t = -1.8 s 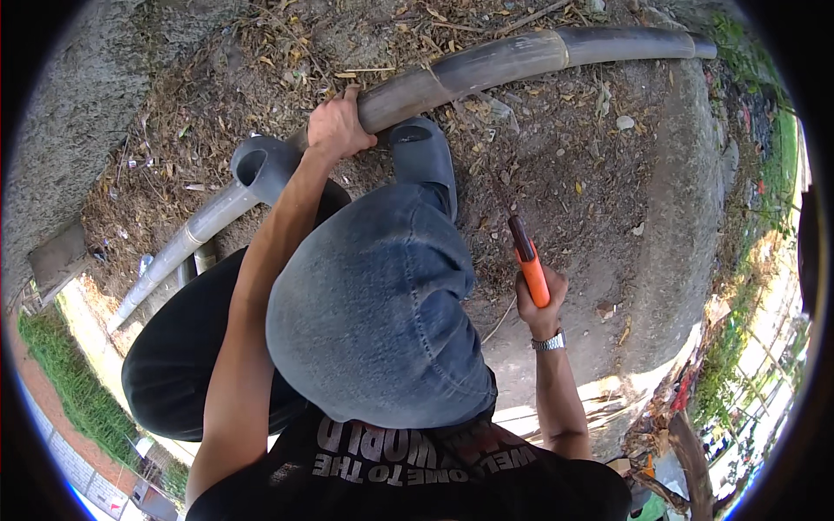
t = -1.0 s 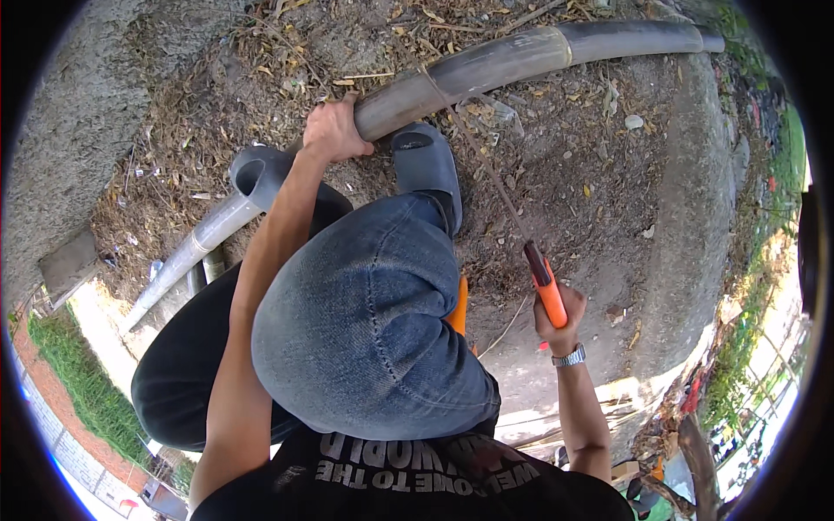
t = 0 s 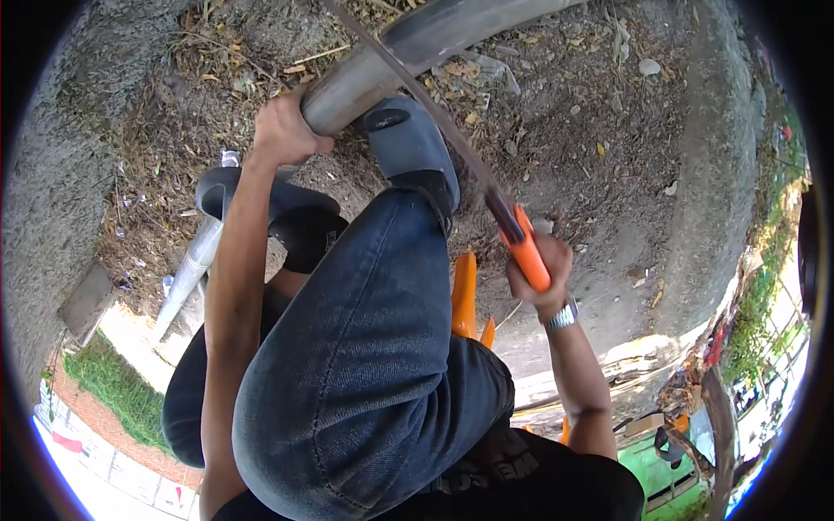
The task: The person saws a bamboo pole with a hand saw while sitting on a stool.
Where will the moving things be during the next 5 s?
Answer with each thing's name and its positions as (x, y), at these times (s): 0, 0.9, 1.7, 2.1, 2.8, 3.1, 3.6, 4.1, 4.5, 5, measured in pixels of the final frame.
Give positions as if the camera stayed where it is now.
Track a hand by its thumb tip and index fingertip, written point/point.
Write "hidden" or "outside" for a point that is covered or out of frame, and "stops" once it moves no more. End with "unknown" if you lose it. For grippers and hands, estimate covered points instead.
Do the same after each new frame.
hand saw with orange handle: (472, 163) (431, 134) (408, 90) (457, 146) (420, 120) (358, 80) (435, 156) (375, 83) (361, 75) (434, 156)
long gray bamboo pole: (321, 109) (302, 117) (333, 111) (334, 118) (319, 113) (317, 116) (304, 115) (314, 116) (311, 115) (300, 112)
right hand: (503, 228)/(501, 219) (504, 246)/(508, 224) (479, 210)/(495, 203) (511, 258)/(510, 240) (489, 242)/(502, 234) (437, 205)/(449, 193) (497, 245)/(505, 243) (465, 222)/(473, 211) (462, 241)/(468, 234) (483, 260)/(493, 249)

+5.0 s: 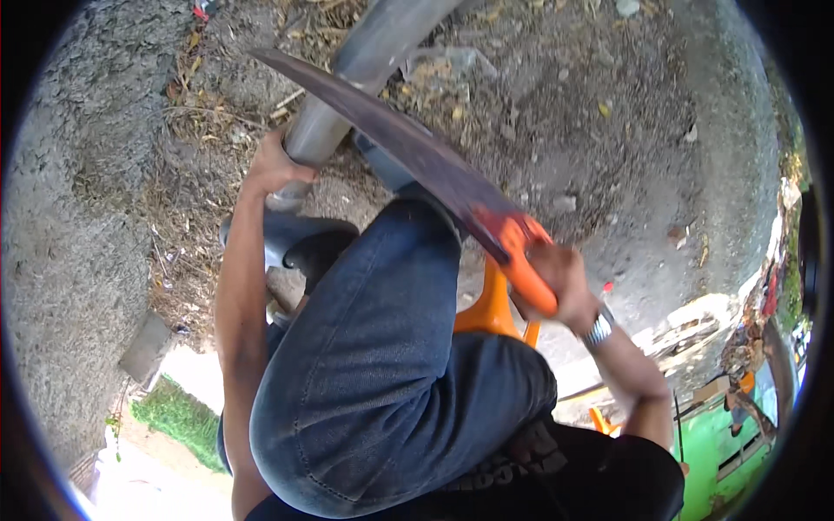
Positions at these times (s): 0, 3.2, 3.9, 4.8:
hand saw with orange handle: (427, 163) (628, 150) stops
long gray bamboo pole: (306, 146) (260, 378) (306, 166) (340, 157)

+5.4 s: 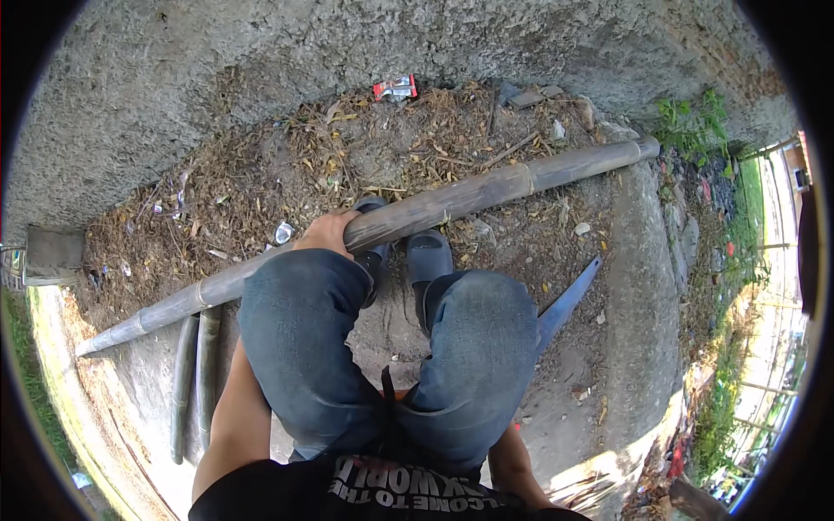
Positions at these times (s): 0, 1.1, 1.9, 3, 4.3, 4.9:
hand saw with orange handle: (560, 310) (574, 257) (478, 239) (474, 248) (458, 225) (482, 274)
long gray bamboo pole: (365, 231) (385, 227) (364, 224) (360, 219) (365, 201) (370, 193)
left hand: (358, 261)/(360, 217) (369, 254)/(372, 204) (366, 249)/(362, 202) (350, 245)/(354, 200) (341, 229)/(352, 190) (347, 226)/(356, 187)
right hand: (502, 359)/(515, 349) (551, 318)/(553, 312) (496, 310)/(500, 316) (488, 312)/(488, 308) (467, 286)/(470, 285) (488, 336)/(491, 324)

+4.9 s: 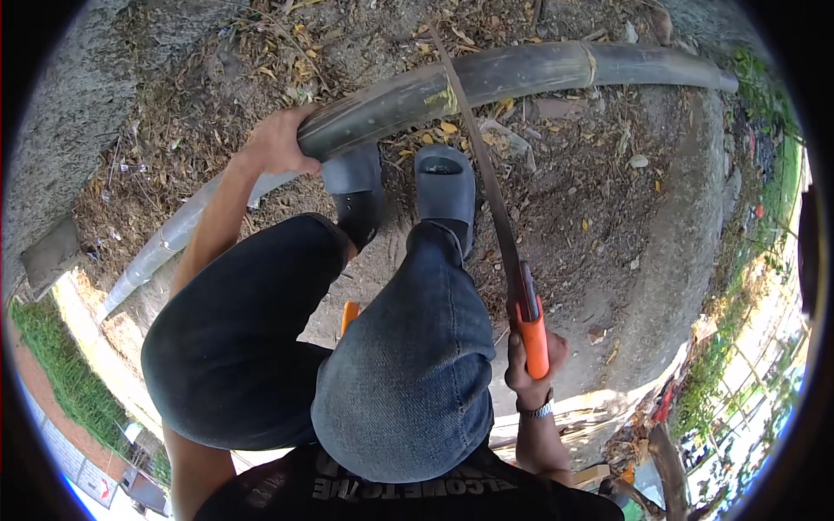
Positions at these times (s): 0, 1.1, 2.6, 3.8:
hand saw with orange handle: (504, 234) (501, 206) (481, 202) (464, 123)
long gray bamboo pole: (339, 125) (352, 138) (369, 128) (373, 129)
left hand: (319, 165)/(325, 107) (370, 156)/(355, 104) (362, 155)/(349, 101) (366, 152)/(356, 93)
right hand: (505, 330)/(510, 308) (518, 309)/(516, 307) (488, 312)/(496, 300) (473, 228)/(484, 226)

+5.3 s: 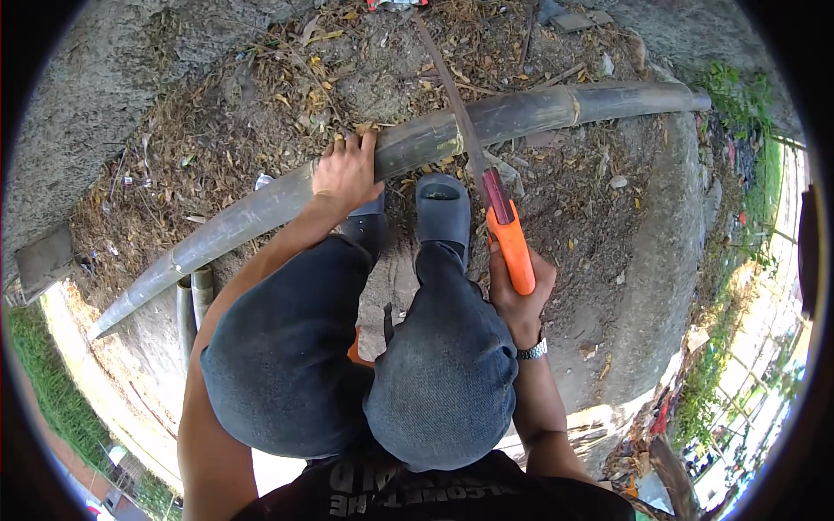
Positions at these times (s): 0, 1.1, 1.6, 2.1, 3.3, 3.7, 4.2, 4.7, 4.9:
hand saw with orange handle: (477, 159) (488, 258) (492, 183) (587, 225) (471, 131) (501, 253) (492, 192) (507, 268) (495, 255)
long gray bamboo pole: (371, 158) (359, 138) (359, 138) (365, 144) (372, 174) (361, 161) (370, 156) stops
left hand: (375, 181)/(367, 126) (366, 165)/(357, 112) (373, 164)/(357, 115) (378, 166)/(363, 117) (392, 182)/(374, 132) (384, 178)/(360, 134) stops
right hand: (496, 248)/(499, 247) (492, 330)/(496, 330) (523, 261)/(520, 253) (599, 339)/(607, 321) (492, 203)/(497, 208) (512, 339)/(511, 321) (514, 283)/(517, 275) (514, 365)/(517, 355) (504, 340)/(506, 332)

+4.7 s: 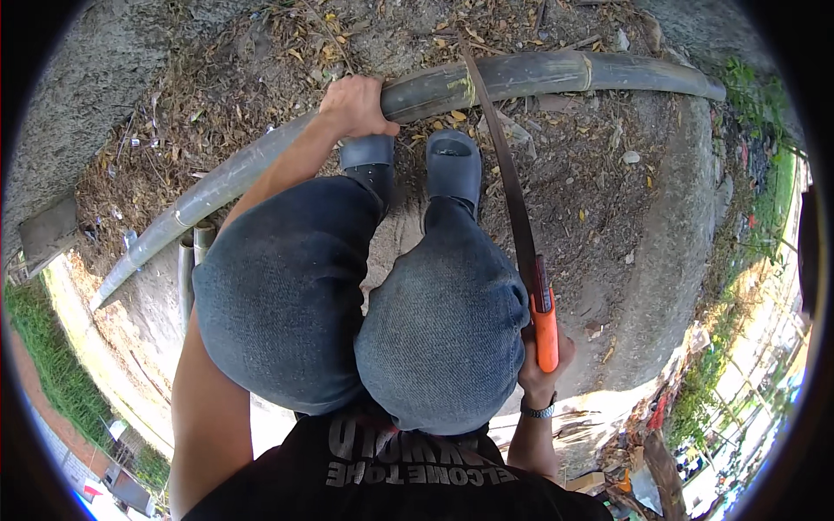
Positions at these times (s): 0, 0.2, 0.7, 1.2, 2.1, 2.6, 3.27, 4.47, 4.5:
hand saw with orange handle: (519, 224) (506, 207) (492, 99) (513, 193) (512, 154) (581, 157) (518, 196) (510, 179) (521, 201)
long gray bamboo pole: (375, 106) (377, 106) (384, 114) (381, 100) (377, 91) (385, 112) (385, 122) stops
left hand: (393, 128)/(374, 90) (395, 130)/(375, 88) (400, 136)/(376, 95) (394, 123)/(370, 90) (391, 118)/(371, 79) (398, 132)/(387, 82) (404, 145)/(389, 94) stops
right hand: (523, 327)/(526, 317) (514, 297)/(516, 289) (512, 176)/(519, 174) (524, 282)/(529, 277) (532, 234)/(538, 226) (602, 273)/(604, 259) (536, 290)/(539, 286) (517, 242)/(519, 235) (525, 273)/(527, 263)

